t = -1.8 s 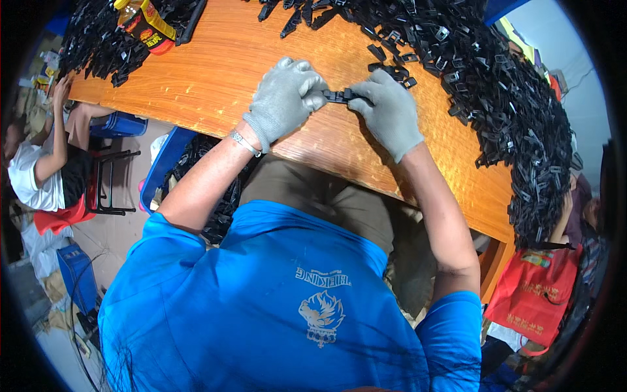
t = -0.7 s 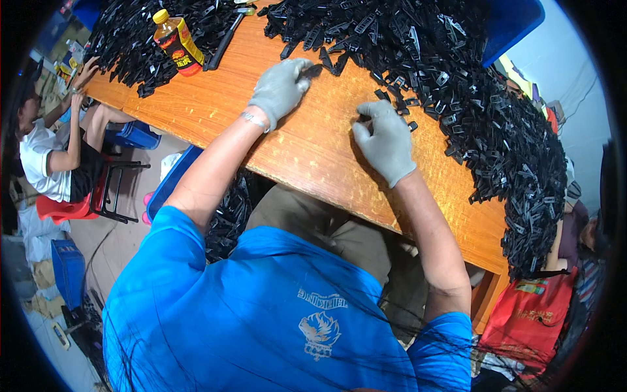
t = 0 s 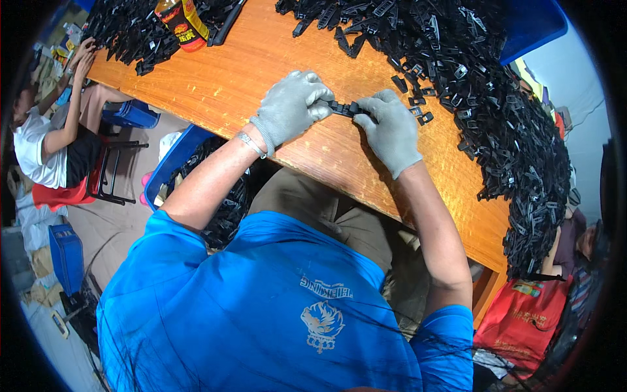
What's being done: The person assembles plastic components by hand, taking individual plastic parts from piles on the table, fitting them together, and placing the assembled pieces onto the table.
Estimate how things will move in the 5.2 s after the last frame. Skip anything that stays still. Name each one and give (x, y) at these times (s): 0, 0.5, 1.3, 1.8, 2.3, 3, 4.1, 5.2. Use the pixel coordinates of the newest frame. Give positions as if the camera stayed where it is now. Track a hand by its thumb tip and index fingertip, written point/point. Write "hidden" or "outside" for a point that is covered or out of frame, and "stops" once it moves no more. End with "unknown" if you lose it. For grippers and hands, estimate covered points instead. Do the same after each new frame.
long black plastic strap: (336, 107) (321, 114) hidden hidden hidden hidden hidden hidden
small black plastic buckle: (357, 109) (330, 115) hidden hidden hidden hidden hidden hidden
long black plastic strap: hidden hidden hidden (334, 48) (347, 108) (323, 116) hidden hidden
small black plastic buckle: hidden hidden (395, 117) (389, 135) (366, 109) (331, 116) hidden hidden
long black plastic strap: hidden hidden hidden hidden hidden hidden (363, 93) (359, 119)
left hand: (325, 110)/(327, 101) (313, 116)/(316, 106) (340, 40)/(347, 37) (336, 55)/(349, 42) (336, 108)/(335, 97) (315, 120)/(312, 110) (354, 98)/(348, 93) (346, 122)/(346, 112)
right hand: (357, 117)/(359, 110) (334, 123)/(339, 118) (381, 122)/(385, 110) (388, 140)/(395, 137) (361, 116)/(369, 109) (339, 120)/(343, 114) (393, 124)/(387, 116) (374, 130)/(377, 121)

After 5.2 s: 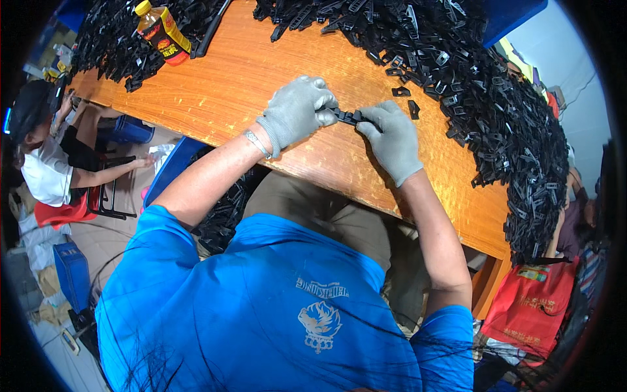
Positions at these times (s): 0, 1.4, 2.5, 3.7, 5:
long black plastic strap: (343, 116) (283, 127) stops
long black plastic strap: hidden (351, 93) (331, 101) (328, 132) (328, 132)
small black plastic buckle: hidden (384, 128) (353, 100) hidden hidden
long black plastic strap: hidden hidden (327, 67) (333, 80) (346, 100)
small black plastic buckle: hidden hidden hidden (400, 116) (363, 89)
left hand: (330, 120)/(329, 110) (342, 90)/(348, 85) (316, 108)/(313, 98) (324, 72)/(333, 66) (334, 105)/(330, 100)
right hand: (359, 125)/(360, 116) (381, 134)/(382, 125) (351, 108)/(352, 98) (408, 122)/(401, 111) (358, 99)/(360, 92)

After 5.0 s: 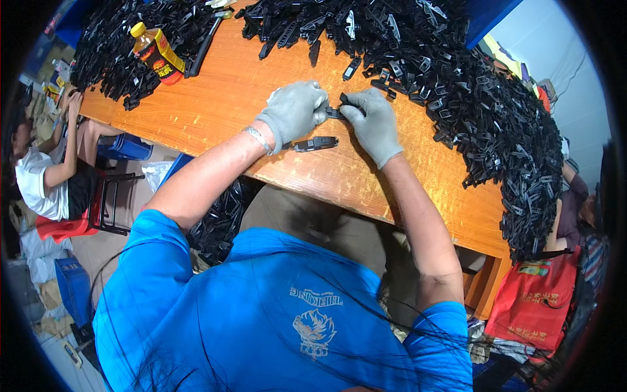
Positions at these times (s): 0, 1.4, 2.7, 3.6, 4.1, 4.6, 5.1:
long black plastic strap: (332, 113) (331, 130) stops
long black plastic strap: hidden (349, 84) (343, 102) (328, 119) stops
small black plastic buckle: hidden (377, 88) (362, 105) hidden hidden hidden hidden
long black plastic strap: hidden (313, 51) (313, 51) (313, 51) (318, 48) (335, 85) (337, 89)
small black plastic buckle: hidden hidden hidden hidden (366, 76) (376, 88) (357, 94)
left hand: (322, 119)/(318, 113) (339, 87)/(336, 81) (331, 105)/(333, 96) (315, 107)/(321, 98) (323, 56)/(311, 52) (324, 92)/(321, 84) (323, 92)/(321, 83)
right hand: (343, 111)/(345, 105) (380, 88)/(379, 88) (361, 113)/(363, 106) (348, 110)/(352, 106) (369, 78)/(366, 75) (378, 102)/(381, 96) (361, 104)/(359, 94)

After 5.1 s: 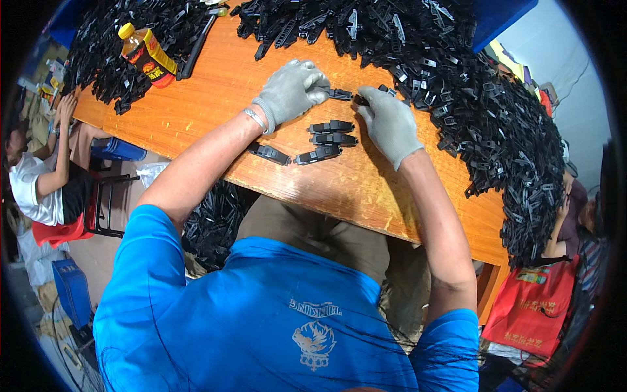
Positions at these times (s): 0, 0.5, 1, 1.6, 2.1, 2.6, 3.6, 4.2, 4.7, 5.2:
long black plastic strap: (338, 94) (336, 96) (333, 93) (327, 97) (331, 126) (331, 126) hidden hidden hidden hidden
small black plastic buckle: (360, 99) (355, 97) (348, 91) (337, 97) hidden hidden hidden hidden hidden hidden
long black plastic strap: hidden hidden hidden hidden hidden hidden (301, 87) (300, 83) (315, 144) (313, 144)
small black plastic buckle: hidden hidden hidden hidden (378, 98) (377, 110) (382, 132) (373, 148) (341, 140) (331, 143)
left hand: (323, 97)/(321, 87) (324, 98)/(324, 89) (323, 97)/(323, 89) (325, 103)/(325, 94) (263, 24)/(245, 5) (303, 35)/(289, 19) (221, 181)/(212, 155) (294, 94)/(285, 87) (303, 146)/(304, 134) (304, 149)/(301, 140)
right hand: (363, 110)/(362, 100) (365, 103)/(362, 98) (348, 98)/(349, 88) (337, 104)/(340, 99) (381, 104)/(381, 88) (374, 116)/(373, 105) (378, 136)/(385, 127) (378, 153)/(372, 146) (342, 147)/(342, 136) (333, 152)/(332, 142)

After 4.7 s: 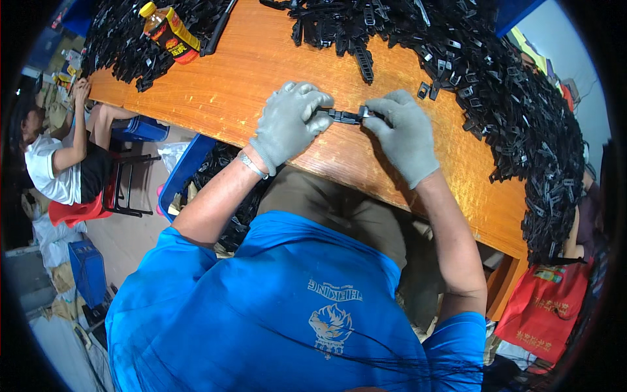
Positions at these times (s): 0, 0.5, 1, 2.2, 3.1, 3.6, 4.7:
long black plastic strap: (341, 116) (339, 116) (345, 143) stops
long black plastic strap: (365, 65) (365, 65) (365, 65) (365, 105) (360, 102) (359, 134) (359, 134)
small black plastic buckle: hidden hidden hidden (393, 123) (369, 102) hidden hidden
long black plastic strap: hidden hidden hidden hidden hidden (371, 59) (370, 95)
small black plastic buckle: hidden hidden hidden hidden hidden (432, 88) (383, 94)
left hand: (328, 118)/(330, 107) (329, 121)/(326, 113) (332, 131)/(342, 120) (347, 107)/(347, 96) (354, 107)/(351, 101) (378, 73)/(365, 57) (363, 102)/(359, 94)
right hand: (368, 120)/(368, 110) (358, 126)/(358, 116) (370, 137)/(370, 129) (388, 130)/(395, 118) (369, 111)/(370, 105) (427, 92)/(435, 84) (382, 100)/(382, 91)

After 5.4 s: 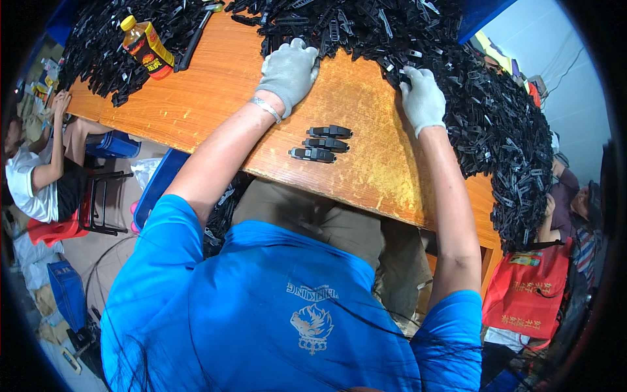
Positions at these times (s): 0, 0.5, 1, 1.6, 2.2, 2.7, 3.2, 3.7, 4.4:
long black plastic strap: hidden (332, 102) (339, 104) (335, 105) (328, 103) (330, 122) stops
small black plastic buckle: (404, 78) (387, 101) (385, 109) (374, 119) (337, 102) hidden hidden hidden hidden
long black plastic strap: hidden hidden hidden hidden hidden hidden hidden (312, 71) (331, 99)
small black plastic buckle: hidden hidden hidden hidden hidden (366, 81) (371, 108) (370, 119) (348, 98)
left hand: (316, 67)/(314, 55) (325, 97)/(329, 86) (324, 102)/(327, 93) (322, 107)/(320, 99) (327, 109)/(323, 102) (327, 70)/(326, 60) (331, 63)/(320, 55) (304, 80)/(297, 75) (324, 103)/(322, 95)
right hand: (401, 82)/(404, 71) (381, 105)/(382, 93) (394, 113)/(384, 105) (372, 122)/(377, 116) (344, 109)/(342, 100) (364, 86)/(365, 78) (364, 109)/(366, 102) (370, 122)/(371, 117) (349, 106)/(348, 98)

